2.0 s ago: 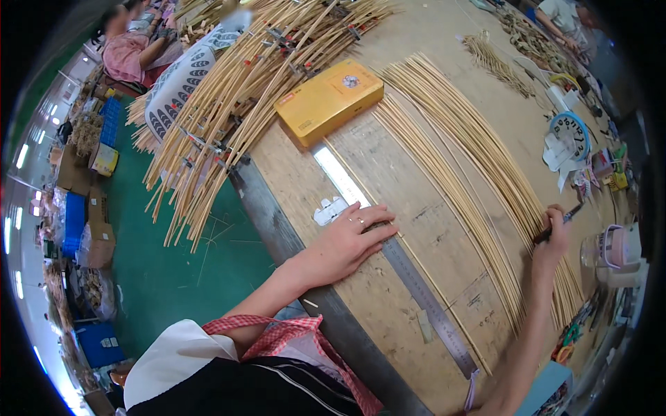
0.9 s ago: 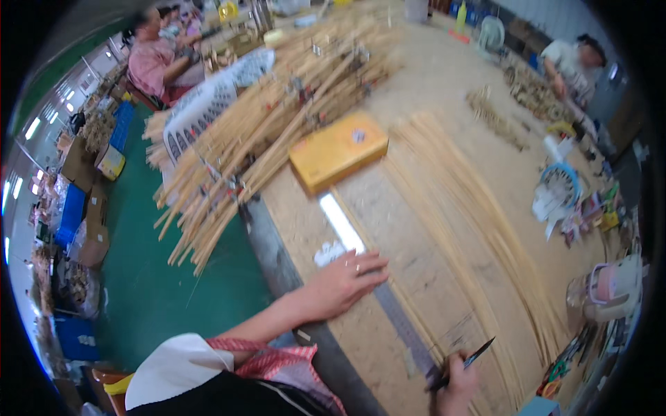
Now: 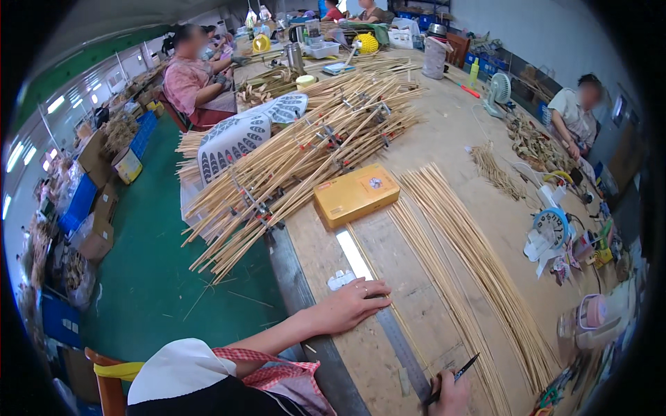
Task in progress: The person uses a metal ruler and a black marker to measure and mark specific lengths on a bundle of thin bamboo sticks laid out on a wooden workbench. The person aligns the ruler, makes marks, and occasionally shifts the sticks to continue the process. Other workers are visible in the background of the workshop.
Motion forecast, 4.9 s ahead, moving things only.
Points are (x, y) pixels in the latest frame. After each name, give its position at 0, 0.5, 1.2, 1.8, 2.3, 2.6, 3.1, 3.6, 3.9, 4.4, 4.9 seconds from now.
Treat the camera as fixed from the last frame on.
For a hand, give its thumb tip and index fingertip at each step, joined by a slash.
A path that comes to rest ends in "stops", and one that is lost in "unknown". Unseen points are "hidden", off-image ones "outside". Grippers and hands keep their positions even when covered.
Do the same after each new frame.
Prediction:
black marker: (453, 379) (453, 380) (452, 381) (451, 381) (541, 406) (538, 324) (534, 307) (472, 391) (462, 388) (521, 319) (530, 318)
thin bamboo stick: hidden hidden hidden hidden hidden hidden (478, 255) (415, 323) (407, 321) (405, 319) hidden
right hand: (437, 380)/(441, 374) (438, 382)/(442, 378) (436, 382)/(442, 375) (436, 383)/(440, 375) (563, 379)/(578, 357) (524, 317)/(533, 309) (521, 309)/(523, 303) (455, 392)/(459, 386) (445, 389)/(447, 384) (512, 318)/(516, 309) (519, 322)/(520, 315)

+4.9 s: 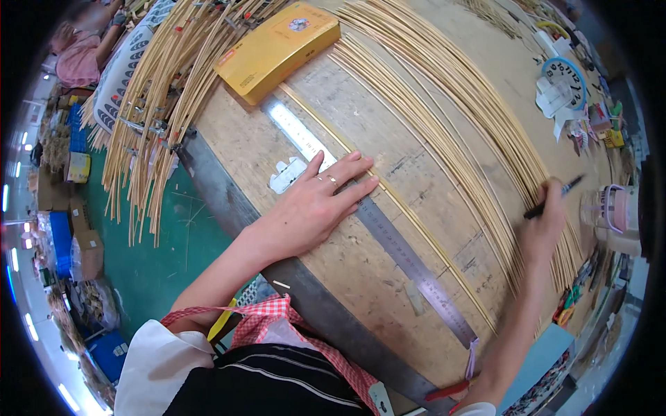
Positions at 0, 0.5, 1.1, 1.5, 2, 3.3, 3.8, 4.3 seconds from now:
black marker: (554, 197) (513, 299) (496, 294) (536, 203) (553, 225) (509, 308) (539, 233) (548, 260)
thin bamboo stick: (481, 109) (426, 202) (408, 205) hidden hidden hidden hidden hidden
thin bamboo stick: hidden hidden hidden hidden (476, 130) (417, 209) hidden hidden
right hand: (541, 199)/(542, 190) (497, 295)/(498, 282) (482, 305)/(480, 280) (523, 207)/(525, 200) (538, 222)/(542, 215) (491, 302)/(494, 294) (521, 232)/(526, 223) (537, 248)/(536, 239)

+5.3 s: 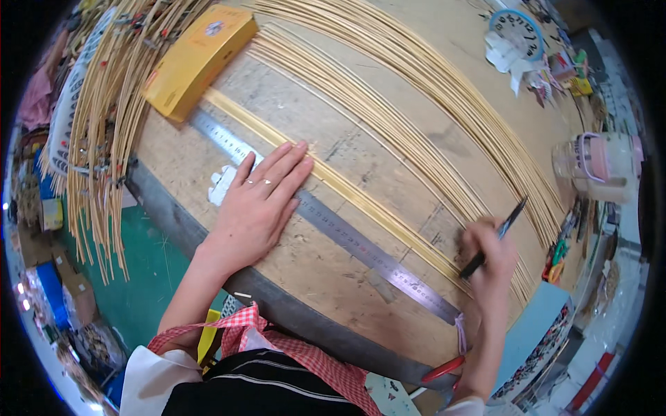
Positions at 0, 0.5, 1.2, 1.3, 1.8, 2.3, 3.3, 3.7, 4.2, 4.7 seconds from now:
black marker: (493, 238) (504, 153) (495, 259) (494, 260) (479, 265) (519, 162) (503, 254) (483, 266) (517, 187) (509, 149)
thin bamboo stick: hidden hidden (382, 179) (376, 175) (368, 185) hidden hidden hidden hidden hidden
thin bamboo stick: hidden hidden hidden hidden hidden hidden (380, 149) (374, 185) hidden hidden
right hand: (470, 250)/(470, 231) (489, 156)/(490, 151) (478, 259)/(475, 247) (474, 263)/(471, 251) (458, 281)/(456, 254) (502, 162)/(504, 151) (482, 259)/(480, 234) (466, 280)/(461, 252) (497, 182)/(499, 179) (496, 158)/(497, 150)

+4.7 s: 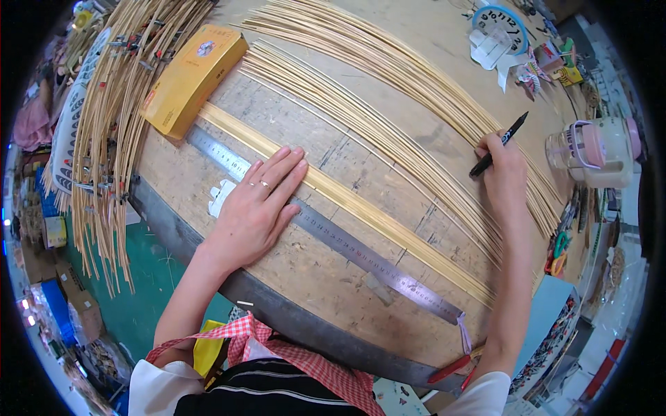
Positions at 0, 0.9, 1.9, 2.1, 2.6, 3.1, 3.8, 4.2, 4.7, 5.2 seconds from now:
black marker: (498, 145) (518, 229) (487, 264) (510, 212) (526, 166) (502, 264) (487, 264) (504, 157) (497, 147) (516, 151)
thin bamboo stick: hidden hidden hidden hidden (434, 96) (386, 185) (366, 199) hidden hidden hidden
right hand: (487, 154)/(486, 147) (498, 230)/(496, 215) (475, 280)/(467, 252) (494, 215)/(493, 200) (508, 170)/(509, 162) (485, 268)/(484, 257) (470, 269)/(468, 255) (484, 160)/(488, 155) (486, 158)/(484, 151) (504, 157)/(502, 149)

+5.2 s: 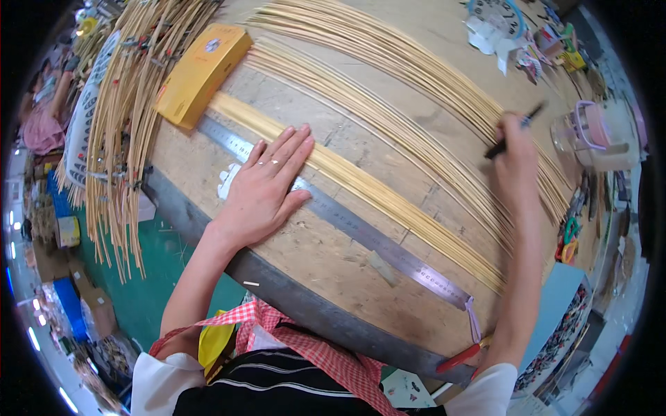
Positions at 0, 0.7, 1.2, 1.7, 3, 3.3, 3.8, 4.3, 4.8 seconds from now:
black marker: (515, 131) (489, 238) (485, 232) (499, 129) (494, 244) (497, 238) (509, 132) (521, 224) (507, 243)
thin bamboo stick: hidden hidden hidden hidden hidden hidden hidden (392, 137) (384, 171)
right hand: (504, 137)/(501, 129) (472, 247)/(466, 226) (469, 246)/(463, 228) (490, 142)/(486, 132) (483, 260)/(475, 241) (487, 250)/(480, 234) (499, 144)/(495, 135) (504, 224)/(500, 211) (490, 246)/(486, 234)

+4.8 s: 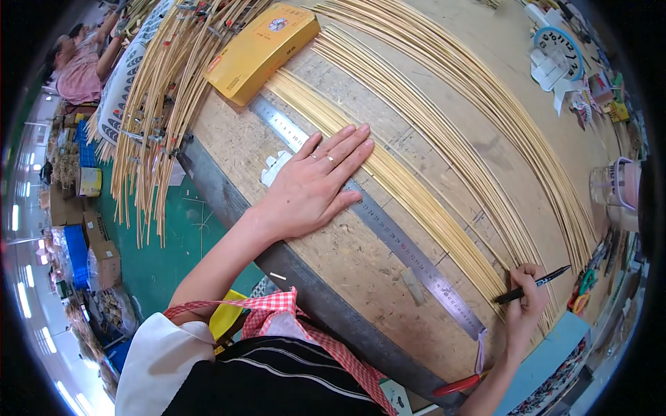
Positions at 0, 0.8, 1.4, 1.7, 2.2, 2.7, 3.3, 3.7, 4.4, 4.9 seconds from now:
black marker: (532, 285) (561, 192) (573, 226) (546, 281) (526, 277) (484, 282) (422, 218) stops
thin bamboo stick: hidden hidden (486, 119) (447, 183) (427, 191) hidden hidden hidden hidden hidden
right hand: (515, 284)/(516, 272) (545, 195)/(547, 186) (558, 222)/(561, 217) (527, 279)/(531, 279) (505, 278)/(510, 278) (459, 287)/(468, 250) (402, 235)/(396, 200) (412, 224)/(394, 192) stops

